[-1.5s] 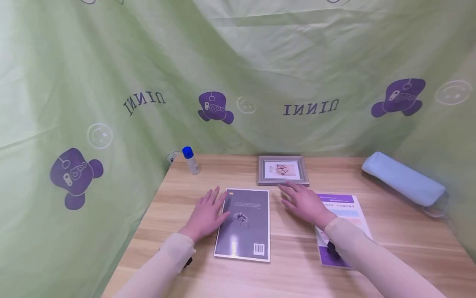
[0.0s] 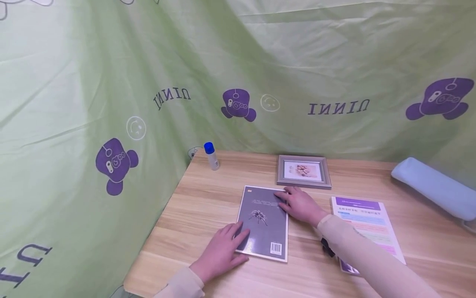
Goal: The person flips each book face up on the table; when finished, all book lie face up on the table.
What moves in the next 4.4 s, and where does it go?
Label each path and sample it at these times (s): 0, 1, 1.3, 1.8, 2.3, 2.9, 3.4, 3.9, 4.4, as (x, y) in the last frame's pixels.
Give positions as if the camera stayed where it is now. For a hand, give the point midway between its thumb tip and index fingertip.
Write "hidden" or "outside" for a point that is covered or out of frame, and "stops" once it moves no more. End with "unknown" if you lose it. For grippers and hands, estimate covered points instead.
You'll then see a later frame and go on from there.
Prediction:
BK book with gray back cover: (263, 222) (262, 221) (262, 221) (263, 221) (261, 218) (259, 216) (257, 215) (254, 214) (252, 211)
left hand: (249, 245) (254, 247) (253, 246) (253, 245) (250, 242) (248, 238) (244, 237) (239, 232) (232, 228)

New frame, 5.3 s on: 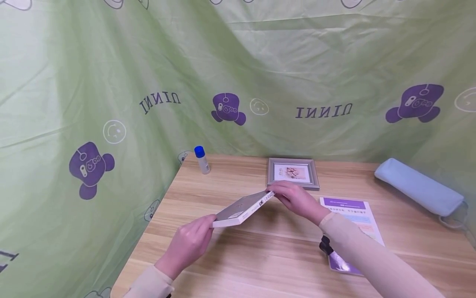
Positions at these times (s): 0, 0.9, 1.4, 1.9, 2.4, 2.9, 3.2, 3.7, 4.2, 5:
BK book with gray back cover: (242, 209) (240, 204) (240, 204) (238, 202) (239, 202) (240, 202) (241, 202) (240, 202) (240, 207) (237, 218)
left hand: (213, 223) (210, 216) (207, 213) (205, 211) (209, 210) (208, 208) (208, 206) (208, 203) (207, 206) (205, 218)
right hand: (271, 194) (273, 188) (273, 187) (276, 189) (275, 188) (272, 188) (270, 189) (267, 188) (264, 191) (257, 199)

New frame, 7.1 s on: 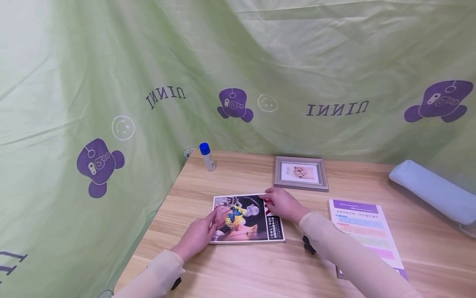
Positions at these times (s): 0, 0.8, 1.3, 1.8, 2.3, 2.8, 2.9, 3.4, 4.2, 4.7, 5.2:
left hand: (217, 219) (222, 213) (227, 205) (226, 206) (225, 209) (223, 213) (223, 213) (222, 218) (222, 221) (222, 225) (223, 228)
right hand: (264, 201) (263, 210) (258, 234) (257, 233) (258, 230) (261, 226) (261, 226) (261, 222) (262, 215) (264, 211) (264, 208)

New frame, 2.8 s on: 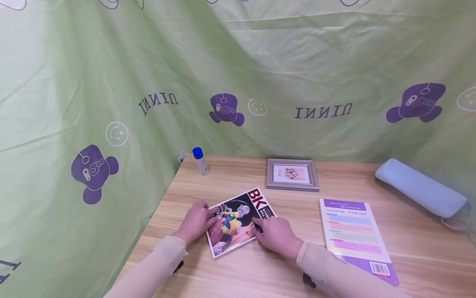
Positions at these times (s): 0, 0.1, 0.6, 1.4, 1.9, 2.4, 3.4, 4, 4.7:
left hand: (217, 215) (217, 216) (216, 220) (216, 224) (216, 227) (217, 230) (220, 242) (223, 237) (274, 232)
right hand: (254, 227) (254, 227) (255, 223) (255, 216) (257, 212) (257, 209) (257, 207) (258, 206) (307, 203)

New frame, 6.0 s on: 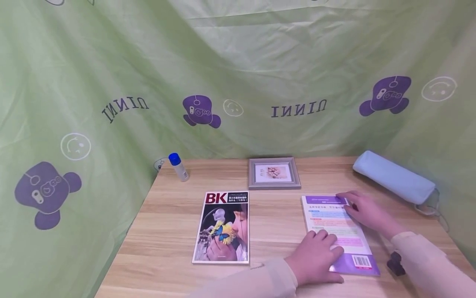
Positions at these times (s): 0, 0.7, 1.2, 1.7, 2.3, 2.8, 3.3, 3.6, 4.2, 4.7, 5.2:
purple and white book: (337, 232) (336, 232) (338, 234) (338, 232) (339, 231) (339, 231) (338, 228) (337, 228) (335, 226) (332, 224) (331, 221)
left hand: (342, 270) (341, 258) (340, 261) (341, 259) (341, 260) (341, 258) (338, 256) (334, 253) (329, 249) (327, 248) (323, 242)
right hand: (343, 202) (343, 203) (347, 207) (349, 211) (348, 212) (348, 209) (350, 207) (351, 207) (351, 207) (352, 204) (354, 202)

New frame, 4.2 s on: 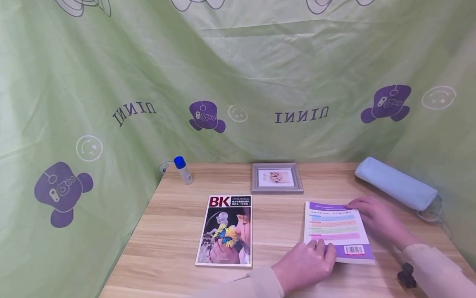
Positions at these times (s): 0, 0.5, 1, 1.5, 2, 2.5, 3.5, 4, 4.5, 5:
purple and white book: (336, 230) (334, 228) (333, 225) (332, 220) (332, 215) (331, 211) (328, 208) (327, 209) (326, 211) (323, 212)
left hand: (330, 252) (328, 251) (324, 245) (316, 238) (308, 230) (304, 223) (295, 215) (293, 214) (294, 212) (292, 210)
right hand: (353, 212) (354, 209) (355, 207) (359, 206) (360, 204) (362, 203) (362, 200) stops

